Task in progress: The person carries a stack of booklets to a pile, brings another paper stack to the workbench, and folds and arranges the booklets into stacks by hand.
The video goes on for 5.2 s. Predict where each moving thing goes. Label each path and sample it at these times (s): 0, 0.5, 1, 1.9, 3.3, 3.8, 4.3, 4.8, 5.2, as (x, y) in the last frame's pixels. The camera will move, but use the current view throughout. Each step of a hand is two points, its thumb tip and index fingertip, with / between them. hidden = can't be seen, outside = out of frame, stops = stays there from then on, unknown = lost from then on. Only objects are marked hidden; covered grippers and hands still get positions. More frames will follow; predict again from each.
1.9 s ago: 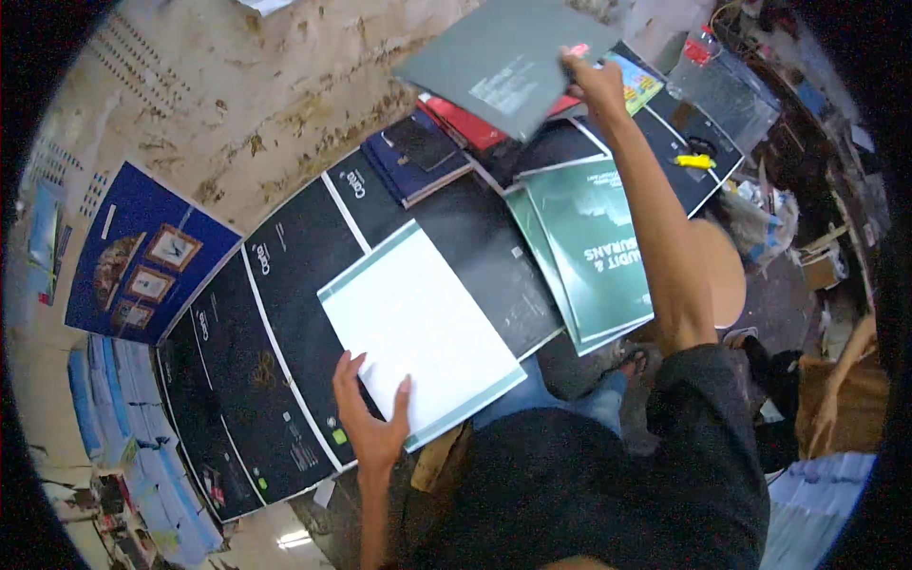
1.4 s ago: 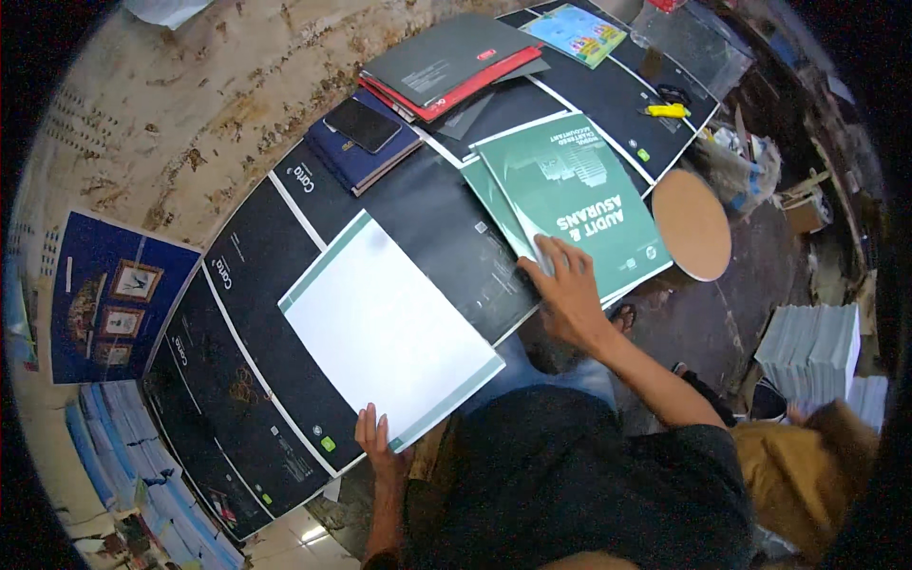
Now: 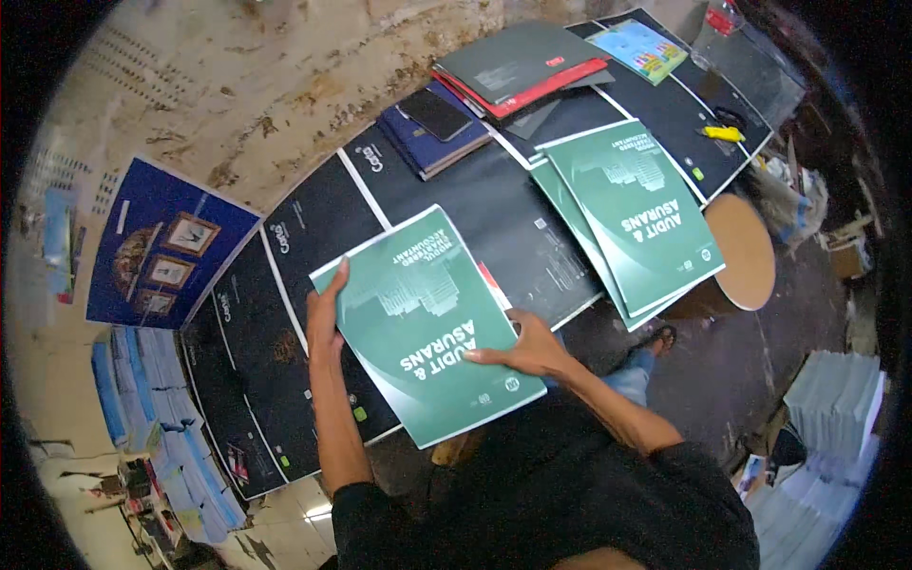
thick stack of green Audit & Asurans covers: (425, 325) (451, 292) (456, 299) (439, 309) (451, 305) (450, 305) (449, 306) (465, 297) (419, 320)
left hand: (343, 257)/(349, 261) (493, 368)/(459, 306) (509, 381)/(481, 325) (403, 411)/(396, 392) (518, 375)/(490, 327) (492, 379)/(483, 331) (491, 378)/(489, 328) (465, 376)/(444, 336) (318, 389)/(327, 375)
right hand: (473, 355)/(495, 322) (529, 283)/(538, 273) (534, 347)/(524, 348) (493, 394)/(471, 349) (685, 307)/(658, 256) (530, 363)/(523, 356) (531, 367)/(525, 363) (527, 375)/(523, 346) (457, 380)/(442, 345)

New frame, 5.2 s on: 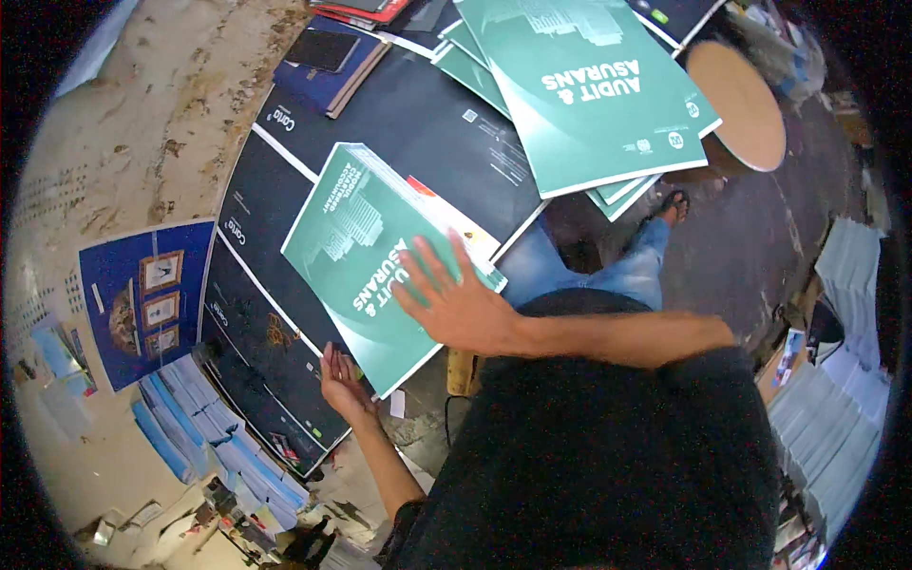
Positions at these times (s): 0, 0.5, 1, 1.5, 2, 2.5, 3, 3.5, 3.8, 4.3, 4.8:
thick stack of green Audit & Asurans covers: (385, 264) (369, 262) (369, 262) (369, 262) (369, 262) (369, 262) (393, 241) (394, 238) (392, 241) (389, 241) (382, 266)
bundle of green Audit & Asurans covers: hidden (389, 179) (447, 142) (449, 136) (474, 116) (620, 29) (615, 71) stops
left hand: (317, 363)/(323, 345) (470, 294)/(439, 255) (471, 289)/(440, 249) (472, 288)/(441, 248) (472, 293)/(441, 253) (509, 284)/(470, 233) (490, 297)/(459, 243) (469, 301)/(458, 246) (471, 299)/(460, 244) (460, 328)/(428, 283) (376, 345)/(345, 335)
right hand: (426, 323)/(396, 293) (478, 273)/(463, 214) (492, 213)/(498, 198) (496, 211)/(501, 194) (517, 191)/(530, 178) (699, 95)/(691, 50) (528, 259)/(519, 246) (500, 274)/(491, 267) (498, 277)/(494, 273) (489, 304)/(463, 280) (440, 304)/(409, 279)

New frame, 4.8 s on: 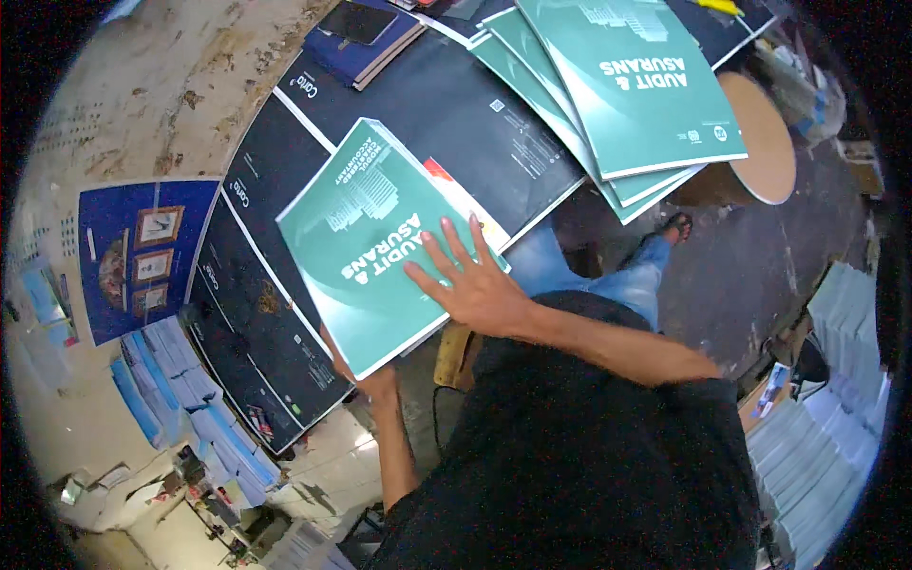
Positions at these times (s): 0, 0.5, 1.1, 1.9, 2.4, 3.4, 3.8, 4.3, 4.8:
thick stack of green Audit & Asurans covers: (385, 245) (385, 232) (385, 232) (398, 222) (398, 224) (391, 238) (363, 252) stops
bundle of green Audit & Asurans covers: hidden (444, 132) (742, 45) (635, 92) stops
bundle of green Audit & Asurans covers: hidden hidden hidden hidden hidden hidden (397, 176) (505, 115) (523, 67)
left hand: (368, 326)/(337, 313) (482, 264)/(441, 228) (509, 281)/(469, 228) (488, 287)/(477, 234) (474, 293)/(464, 241) (470, 367)/(462, 349) (481, 303)/(447, 253) (474, 294)/(441, 249) (371, 287)/(334, 272)
right hand: (440, 290)/(412, 260) (492, 243)/(490, 211) (719, 113)/(724, 89) (526, 264)/(519, 249) (499, 272)/(491, 270) (435, 297)/(410, 267) (485, 256)/(469, 216) (505, 203)/(531, 179) (524, 195)/(521, 165)

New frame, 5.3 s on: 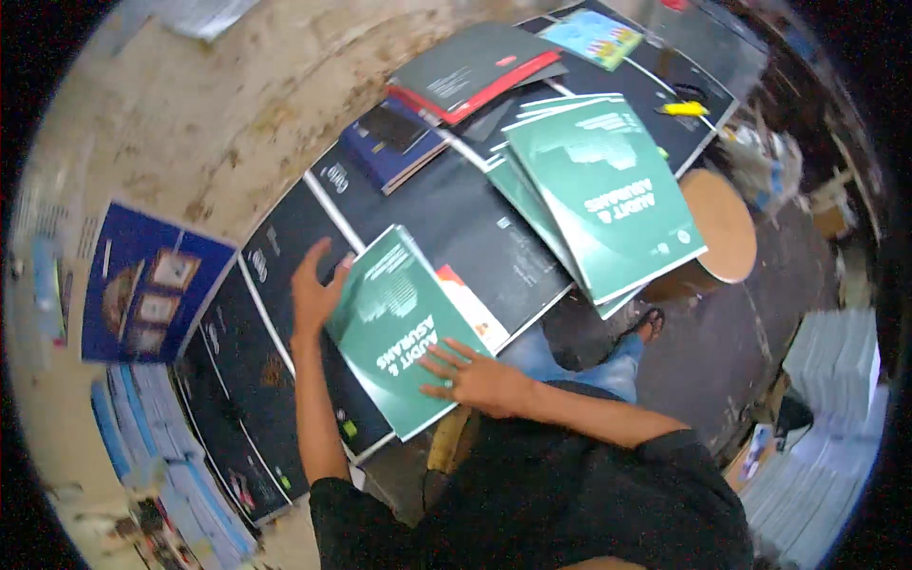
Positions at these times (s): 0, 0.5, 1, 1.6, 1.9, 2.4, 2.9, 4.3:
thick stack of green Audit & Asurans covers: (403, 331) (410, 345) (543, 193) (609, 190) (609, 190) (609, 190) (609, 190) (629, 199)
white and red Fun Walk booklets: (470, 306) (470, 306) (470, 306) (448, 331) (439, 330) (415, 312) (449, 361) (469, 64)
left hand: (347, 259)/(327, 243) (367, 259)/(357, 267) (534, 46)/(485, 45) (438, 343)/(394, 309) (414, 321)/(389, 313) (393, 337)/(384, 337) (380, 361)/(370, 348) (532, 122)/(505, 88)
right hand: (455, 391)/(424, 384) (448, 418)/(436, 405) (612, 321)/(596, 321) (519, 351)/(524, 325) (479, 321)/(483, 291) (460, 318)/(469, 272) (450, 319)/(454, 298) (666, 300)/(637, 289)

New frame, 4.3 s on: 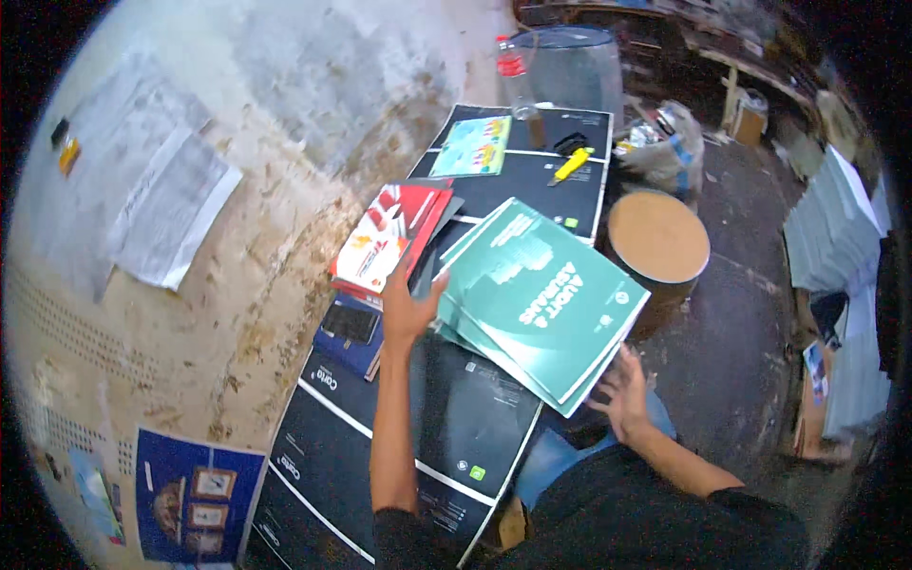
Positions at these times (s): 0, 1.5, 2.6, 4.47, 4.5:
thick stack of green Audit & Asurans covers: (544, 296) (496, 435) (414, 476) (380, 499) (368, 495)
left hand: (443, 277)/(411, 257) (446, 466)/(408, 452) (391, 515)/(338, 499) (398, 520)/(350, 511) (393, 521)/(341, 514)
right hand: (627, 348)/(606, 351) (570, 443)/(576, 408) (555, 232)/(582, 191) (446, 480)/(398, 437) (444, 477)/(397, 431)

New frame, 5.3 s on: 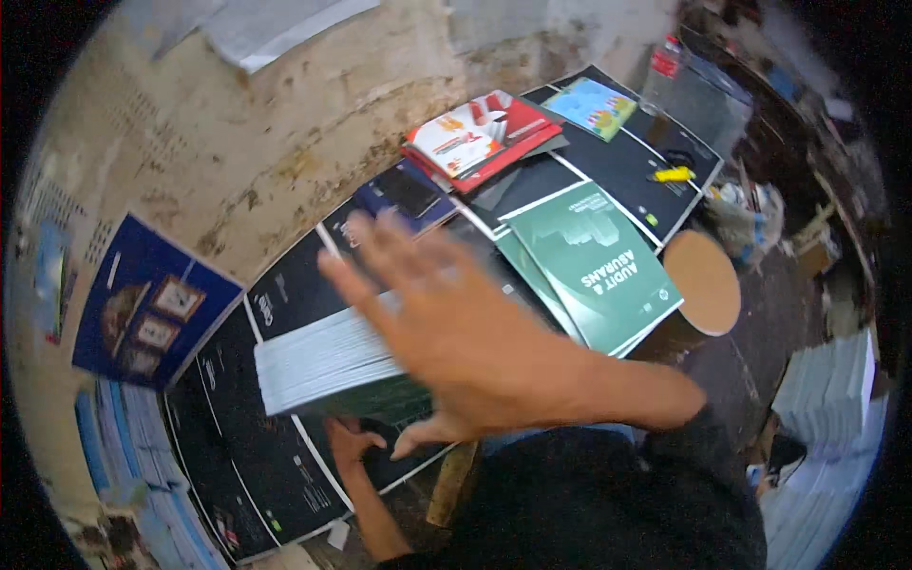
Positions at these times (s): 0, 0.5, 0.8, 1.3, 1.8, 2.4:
thick stack of green Audit & Asurans covers: (335, 363) (415, 361) (414, 382) (404, 392) (410, 401) (416, 403)
left hand: (379, 430)/(334, 407) (388, 427)/(299, 369) (421, 418)/(374, 372) (331, 454)/(323, 442) (353, 454)/(339, 438) (372, 444)/(337, 427)
right hand: (407, 411)/(343, 251) (490, 385)/(493, 309) (485, 388)/(487, 326) (486, 393)/(477, 325) (492, 404)/(486, 338) (495, 406)/(499, 340)

